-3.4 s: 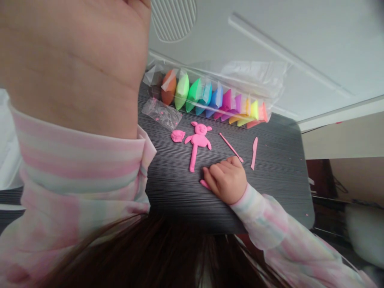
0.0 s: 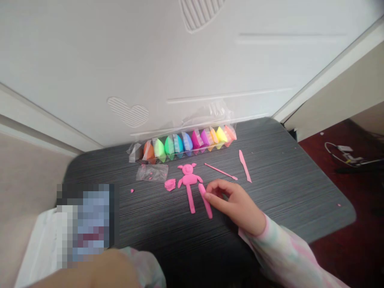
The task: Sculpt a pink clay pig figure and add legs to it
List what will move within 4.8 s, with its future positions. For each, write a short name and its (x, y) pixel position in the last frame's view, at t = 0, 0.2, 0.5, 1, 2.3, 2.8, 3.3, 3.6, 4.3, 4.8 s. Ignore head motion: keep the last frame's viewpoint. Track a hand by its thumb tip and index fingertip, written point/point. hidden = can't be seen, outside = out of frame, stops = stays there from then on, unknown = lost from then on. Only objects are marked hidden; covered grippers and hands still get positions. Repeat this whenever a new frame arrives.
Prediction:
pink clay roll: (206, 201) (216, 195) (205, 174) (215, 181) (222, 196) (223, 197) (223, 196) (222, 196) (222, 202) (222, 197)
pink plastic clay knife: (245, 166) (245, 166) (245, 166) (245, 166) (239, 200) (237, 201) (233, 199) (230, 198) (238, 199) (239, 200)
right hand: (204, 194)/(206, 199) (217, 193)/(218, 195) (204, 169)/(205, 173) (255, 159)/(253, 157) (246, 208)/(238, 209) (244, 208)/(241, 214) (240, 208)/(241, 214) (240, 208)/(240, 215) (244, 207)/(246, 214) (246, 206)/(248, 215)

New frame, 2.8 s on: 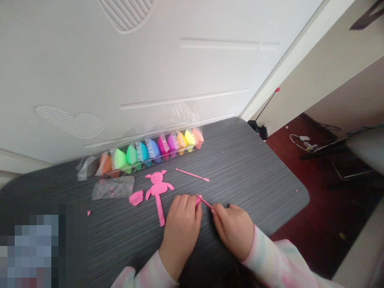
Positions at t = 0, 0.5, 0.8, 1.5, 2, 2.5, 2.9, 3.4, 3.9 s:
pink clay roll: (197, 202) (198, 201) (196, 201) (197, 207) (197, 202) (196, 203) (195, 209) (193, 213) (192, 218)
pink plastic clay knife: (208, 205) (205, 204) (202, 202) (209, 203) (210, 203) (207, 202) (212, 204) (227, 196) (226, 180)
small pink clay offcut: hidden hidden hidden (202, 195) (202, 195) (202, 195) (202, 195) (165, 200) (126, 204)
left hand: (197, 205)/(200, 204) (197, 206)/(199, 205) (197, 205)/(199, 206) (199, 206)/(199, 204) (197, 205)/(198, 205) (197, 206)/(198, 206) (200, 210)/(197, 208) (198, 194)/(204, 194) (129, 202)/(129, 194)
right hand: (215, 211)/(213, 217) (212, 211)/(213, 218) (212, 212)/(212, 218) (215, 210)/(218, 217) (216, 209)/(220, 217) (213, 208)/(217, 214) (219, 208)/(223, 215) (233, 203)/(229, 201) (233, 188)/(227, 179)

